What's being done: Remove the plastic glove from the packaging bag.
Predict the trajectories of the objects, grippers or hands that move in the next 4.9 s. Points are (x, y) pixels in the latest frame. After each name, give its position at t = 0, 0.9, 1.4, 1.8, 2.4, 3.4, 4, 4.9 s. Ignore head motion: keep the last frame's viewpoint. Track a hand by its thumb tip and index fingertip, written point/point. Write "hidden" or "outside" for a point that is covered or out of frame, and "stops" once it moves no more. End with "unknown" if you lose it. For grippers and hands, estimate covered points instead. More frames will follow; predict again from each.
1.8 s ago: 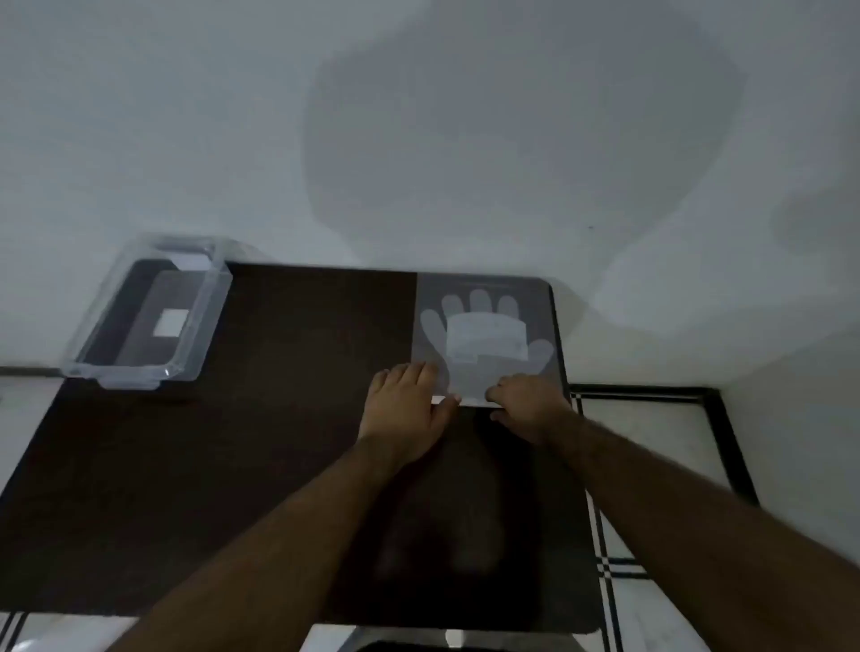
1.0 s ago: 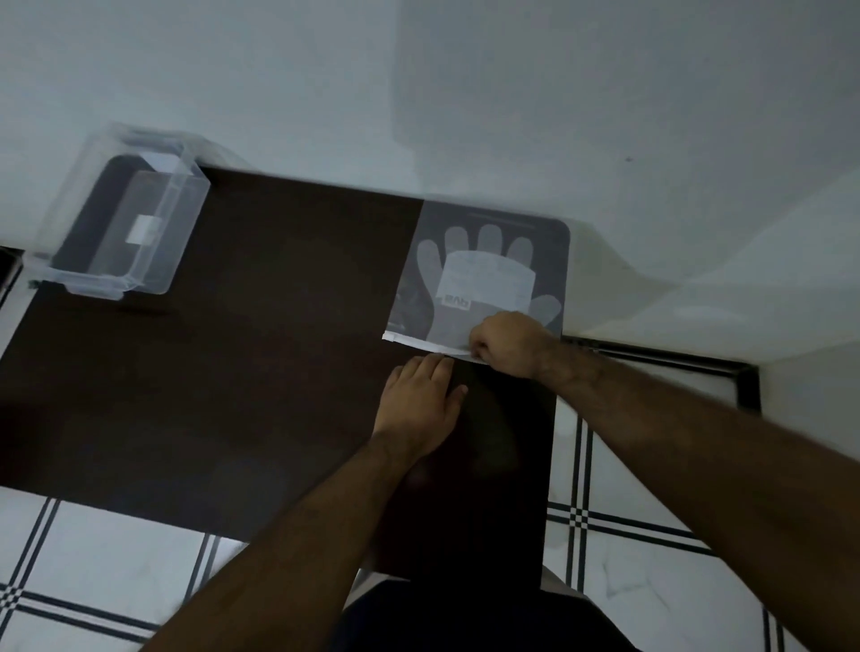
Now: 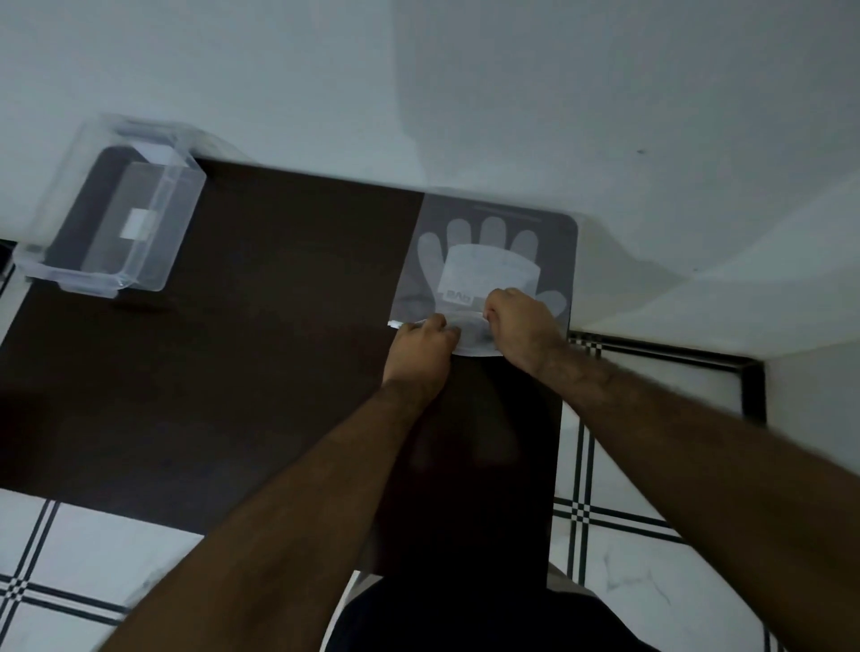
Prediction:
translucent zip packaging bag with white label: (488, 277) (482, 275) (480, 275) (481, 272) (481, 285) (456, 312) stops
clear disposable plastic glove: (481, 286) (481, 286) (466, 288) (463, 288) (460, 354) (402, 448) (398, 455) (398, 457)
left hand: (448, 344)/(453, 334) (439, 342)/(447, 336) (458, 346)/(449, 342) (444, 346)/(449, 348) (428, 417)/(431, 418) (368, 534)/(369, 532) (353, 540)/(351, 521) (350, 512)/(348, 504)
right hand: (490, 310)/(492, 316) (466, 290)/(474, 287) (463, 292)/(468, 283) (467, 292)/(471, 285) (463, 319)/(470, 288) (402, 487)/(414, 475) (376, 515)/(393, 499) (373, 508)/(372, 513)

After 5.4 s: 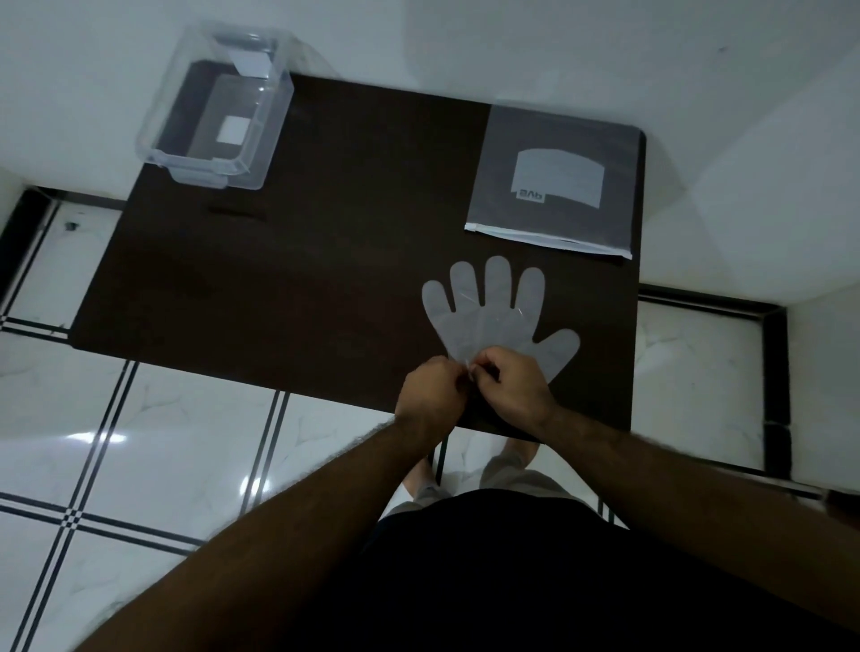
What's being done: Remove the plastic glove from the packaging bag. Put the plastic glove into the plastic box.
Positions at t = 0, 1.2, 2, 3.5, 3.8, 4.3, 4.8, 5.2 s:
clear disposable plastic glove: (489, 329) (533, 276) (494, 96) outside outside (217, 92) (220, 117) (227, 116)
clear disposable plastic glove: hidden (504, 361) (492, 339) stops
left hand: (464, 374)/(465, 385) (509, 354)/(508, 349) (480, 34)/(480, 27) outside (106, 11)/(118, 3) (176, 99)/(187, 97) (176, 140)/(196, 147) (185, 125)/(196, 122)
right hand: (472, 368)/(471, 367) (583, 239)/(571, 249) outside/(531, 16) outside (173, 25)/(177, 33) (221, 132)/(222, 135) (205, 143)/(224, 151) (213, 146)/(227, 131)

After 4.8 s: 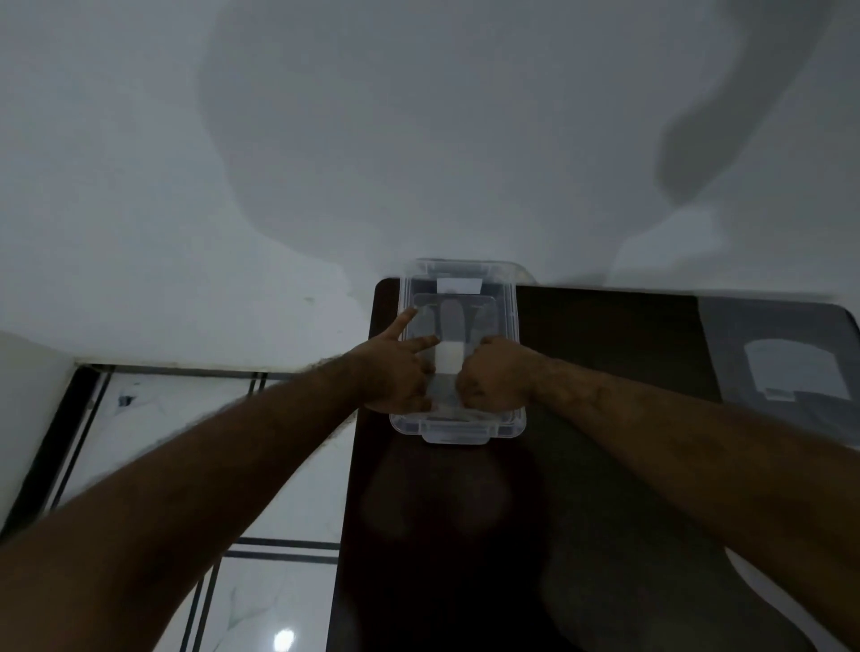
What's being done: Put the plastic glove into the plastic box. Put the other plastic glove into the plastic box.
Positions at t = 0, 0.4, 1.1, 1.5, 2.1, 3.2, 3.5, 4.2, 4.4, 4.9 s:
clear disposable plastic glove: (786, 602) (786, 602) (786, 602) (786, 602) (795, 570) (724, 516) (577, 421) (471, 234) (473, 236) (455, 313)
left hand: (433, 402)/(425, 390) (437, 382)/(422, 362) (436, 360)/(416, 336) (556, 464)/(540, 461) outside (782, 541)/(802, 540) (590, 429)/(602, 413) (443, 194)/(449, 197) (440, 219)/(443, 216) (423, 346)/(424, 344)
right hand: (464, 400)/(472, 398) (456, 394)/(455, 367) (465, 383)/(462, 356) (589, 472)/(571, 439) outside outside (678, 434)/(672, 411) (528, 205)/(529, 197) (534, 247)/(527, 233) (493, 342)/(488, 343)

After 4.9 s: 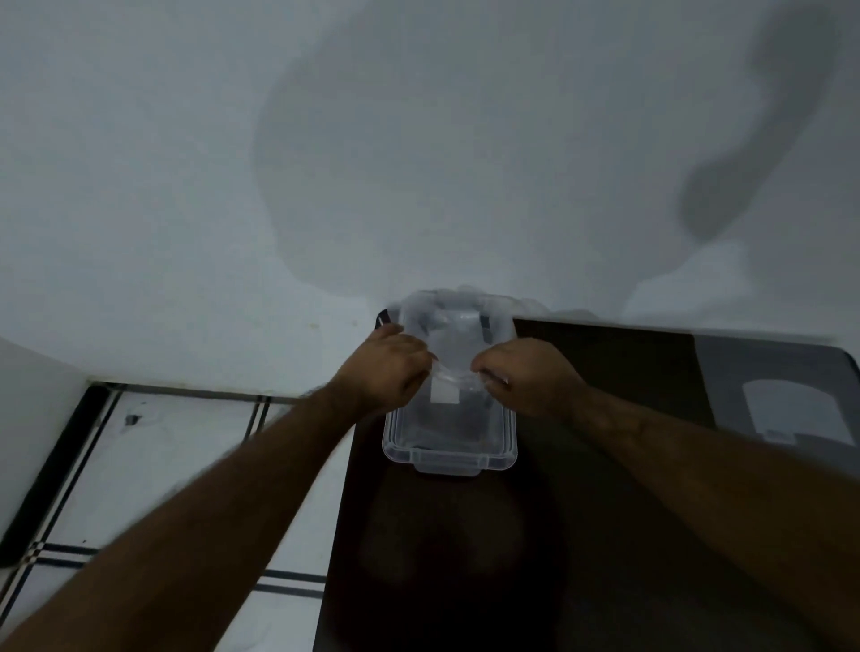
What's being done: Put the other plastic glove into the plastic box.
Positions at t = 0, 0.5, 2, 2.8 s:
clear disposable plastic glove: (453, 343) (451, 371) (448, 381) (445, 384)
left hand: (418, 374)/(420, 373) (424, 392)/(428, 386) (419, 392)/(412, 383) (412, 410)/(419, 404)
right hand: (486, 373)/(482, 374) (468, 426)/(465, 407) (467, 424)/(470, 408) (467, 429)/(469, 417)

